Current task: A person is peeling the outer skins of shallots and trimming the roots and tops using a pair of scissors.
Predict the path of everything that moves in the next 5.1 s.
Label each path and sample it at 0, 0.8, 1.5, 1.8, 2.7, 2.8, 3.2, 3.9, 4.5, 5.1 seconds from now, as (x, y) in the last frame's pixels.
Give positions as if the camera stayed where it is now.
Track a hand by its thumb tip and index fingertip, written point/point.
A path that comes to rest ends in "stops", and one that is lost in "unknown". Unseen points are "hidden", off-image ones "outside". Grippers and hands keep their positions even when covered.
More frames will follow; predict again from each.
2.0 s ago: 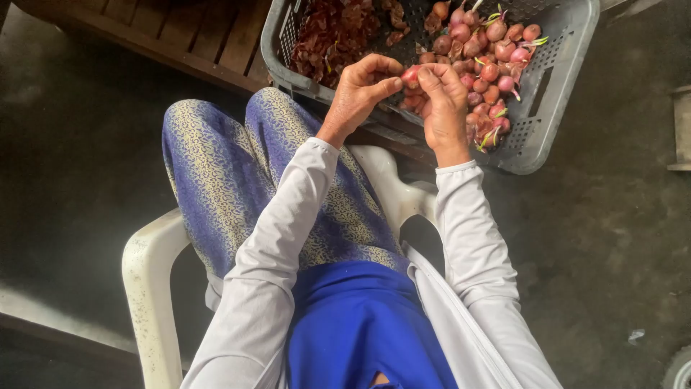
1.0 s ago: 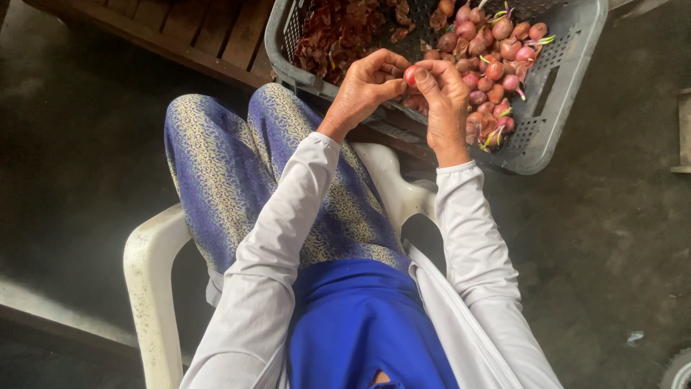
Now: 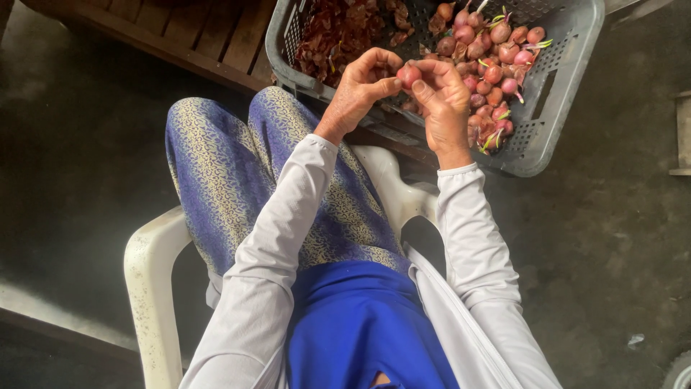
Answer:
small round reddish shallot: (408, 76) (406, 79) (403, 77) (403, 86) (398, 75) (398, 75) (396, 71) (398, 79) (396, 76) (390, 81)
left hand: (403, 81)/(400, 69) (392, 83)/(394, 74) (402, 91)/(407, 62) (399, 96)/(408, 68) (391, 83)/(394, 65) (392, 85)/(392, 66) (388, 81)/(387, 62) (398, 89)/(398, 73) (390, 74)/(404, 65) (382, 63)/(402, 68)
right hand: (413, 81)/(418, 66) (408, 84)/(414, 69) (409, 79)/(417, 72) (421, 74)/(425, 80) (401, 87)/(407, 83) (399, 87)/(403, 83) (403, 83)/(407, 86) (409, 89)/(412, 92) (401, 88)/(405, 75) (393, 91)/(406, 81)

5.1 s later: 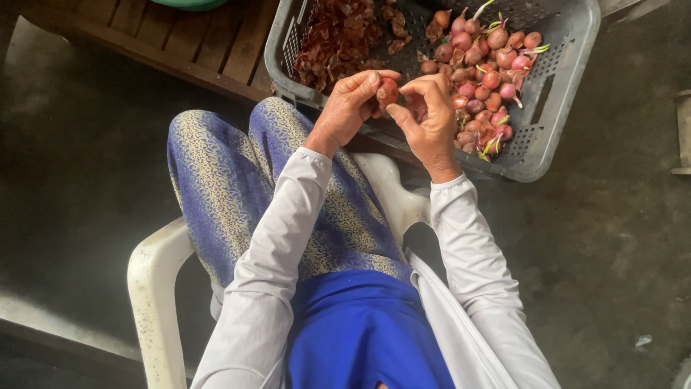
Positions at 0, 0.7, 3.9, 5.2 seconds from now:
left hand: (378, 75)/(399, 79) (374, 74)/(396, 82) outside (289, 5)/outside
right hand: (390, 103)/(403, 93) (397, 99)/(396, 100) (382, 103)/(380, 113) (379, 101)/(378, 107)

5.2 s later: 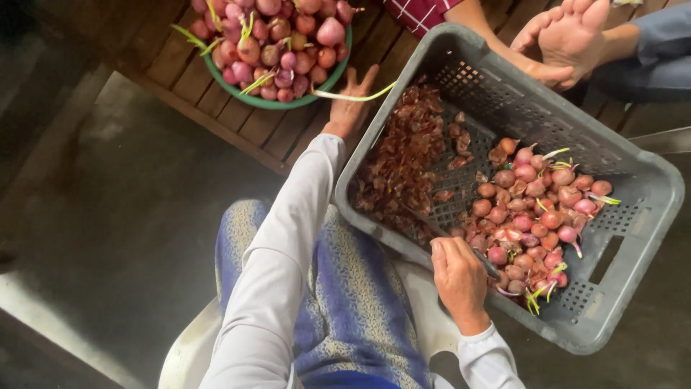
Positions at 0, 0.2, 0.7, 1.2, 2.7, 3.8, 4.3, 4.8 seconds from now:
small purple shallot: hidden hidden hidden hidden (287, 125) (244, 92) hidden hidden
left hand: (360, 103)/(373, 66) (373, 90)/(369, 64) (374, 51)/(379, 9) (356, 111)/(365, 102) (285, 101)/(284, 101) (264, 90)/(249, 74) (274, 67)/(279, 45) (271, 69)/(271, 51)
right hand: (437, 244)/(434, 245) (438, 243)/(435, 244) (440, 235)/(437, 237) (439, 235)/(436, 236) (419, 250)/(431, 248) (416, 257)/(429, 249) stops

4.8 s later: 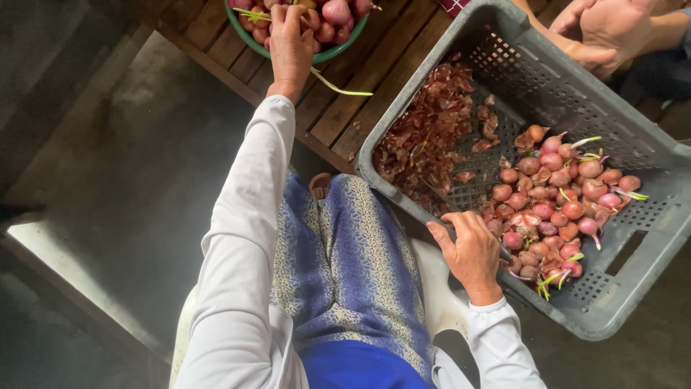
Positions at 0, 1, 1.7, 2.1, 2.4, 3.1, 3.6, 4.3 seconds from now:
left hand: (304, 32)/(305, 14) (303, 26)/(304, 19) outside (286, 22)/outside (288, 27)/outside (285, 23)/(293, 6) (393, 39)/(405, 16) (418, 59)/(411, 59)

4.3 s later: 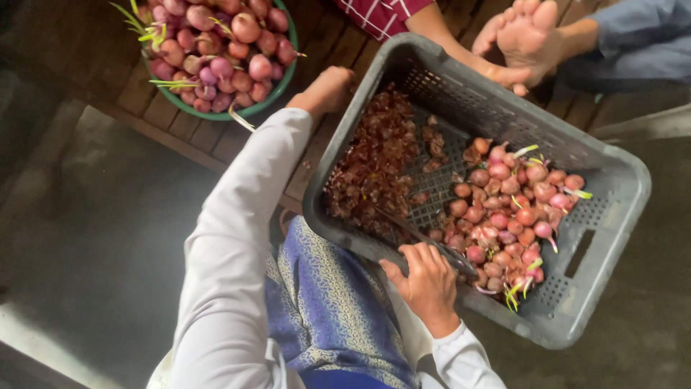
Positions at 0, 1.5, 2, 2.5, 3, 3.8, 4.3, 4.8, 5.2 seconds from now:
pointed pink shallot: hidden (356, 187) (362, 189) (364, 193) stops
pile of dry shallot skins: (375, 162) (375, 162) (383, 166) (391, 186) (391, 186) (391, 186) (388, 181) (399, 208) (399, 208)
left hand: (353, 94)/(346, 94) (361, 197)/(355, 175) (362, 197)/(361, 178) (361, 201)/(360, 183) (363, 201)/(363, 185) (363, 202)/(364, 186) (360, 200)/(355, 179) (362, 202)/(362, 186) (360, 203)/(361, 186)
right hand: (382, 265)/(402, 254) (408, 203)/(428, 167) (403, 167)/(411, 147) (501, 182)/(500, 165) (519, 203)/(549, 201) (500, 190)/(510, 189) (347, 200)/(359, 167) (416, 200)/(415, 171) (454, 200)/(456, 181)

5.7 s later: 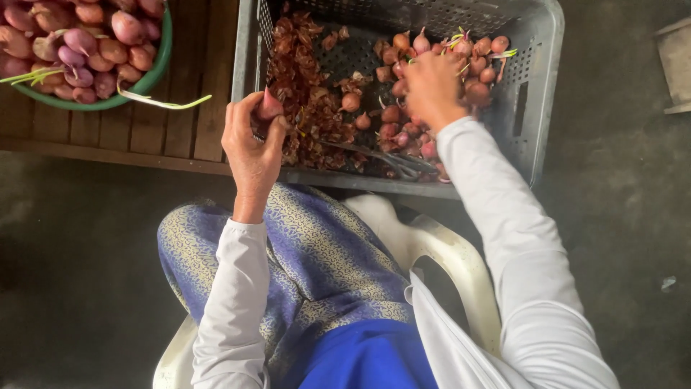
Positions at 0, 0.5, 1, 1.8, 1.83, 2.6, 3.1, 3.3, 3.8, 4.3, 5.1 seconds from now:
metal scissors with dark handles: (385, 158) (385, 158) (385, 158) (398, 123) (408, 119) (446, 97) stops
pile of dry shallot skins: (308, 104) (308, 104) (308, 104) (308, 104) (308, 104) (300, 71) (307, 57) (306, 48) (314, 48) (304, 43) (305, 29)
left hand: (276, 120)/(267, 98) (276, 118)/(267, 97) (278, 119)/(271, 99) (275, 119)/(266, 97) (275, 119)/(266, 97) (277, 122)/(256, 96) stops
right hand: (418, 90)/(416, 77) (391, 106)/(379, 89) (417, 95)/(409, 82) (397, 128)/(400, 129) (402, 121)/(408, 122) (300, 117)/(285, 111) (342, 167)/(339, 167) (326, 106)/(315, 97) (293, 115)/(283, 108) (279, 129)/(271, 121) (311, 86)/(303, 85)

